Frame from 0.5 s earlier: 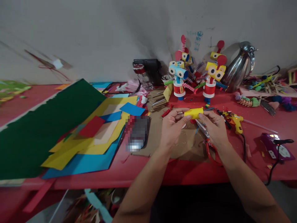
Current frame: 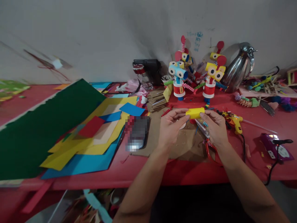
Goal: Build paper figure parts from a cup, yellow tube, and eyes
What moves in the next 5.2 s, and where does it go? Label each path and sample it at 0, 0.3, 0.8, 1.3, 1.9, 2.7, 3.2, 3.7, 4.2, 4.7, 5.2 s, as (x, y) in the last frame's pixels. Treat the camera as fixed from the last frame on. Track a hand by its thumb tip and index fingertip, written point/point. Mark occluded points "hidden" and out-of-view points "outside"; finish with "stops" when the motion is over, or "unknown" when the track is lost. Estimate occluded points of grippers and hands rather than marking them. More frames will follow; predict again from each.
yellow paper tube: (195, 113) (194, 113) (191, 115) (189, 115) (194, 117) (193, 116) (197, 114) (198, 114) (196, 115) (194, 117) (193, 121)
left hand: (191, 116)/(187, 110) (190, 116)/(186, 110) (188, 117)/(182, 113) (182, 116)/(177, 112) (194, 118)/(186, 116) (193, 117)/(187, 109) (185, 111)/(184, 104) (187, 114)/(185, 110) (191, 116)/(184, 112) (188, 117)/(172, 116) (194, 116)/(195, 113)
right hand: (199, 114)/(197, 113) (199, 114)/(198, 113) (196, 119)/(195, 118) (208, 117)/(203, 114) (198, 114)/(197, 121) (198, 114)/(198, 117) (204, 111)/(205, 113) (205, 111)/(205, 114) (200, 115)/(200, 120) (198, 116)/(199, 122) (197, 118)/(197, 124)

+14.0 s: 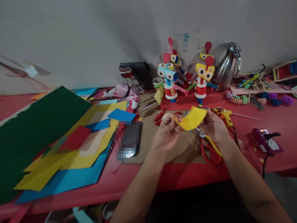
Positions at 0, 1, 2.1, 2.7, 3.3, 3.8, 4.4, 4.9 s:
yellow paper tube: (192, 119) (186, 118) stops
left hand: (179, 121)/(176, 121) (168, 110)/(173, 121) (175, 118)/(183, 116) (181, 119)/(176, 119) (181, 116)/(179, 117) (185, 114)/(180, 118) stops
right hand: (204, 108)/(200, 111) (196, 132)/(190, 129) (196, 131)/(187, 131) (194, 125)/(189, 129) (192, 123)/(193, 126) (193, 122)/(195, 122) (192, 121)/(197, 120) (193, 121)/(196, 119)

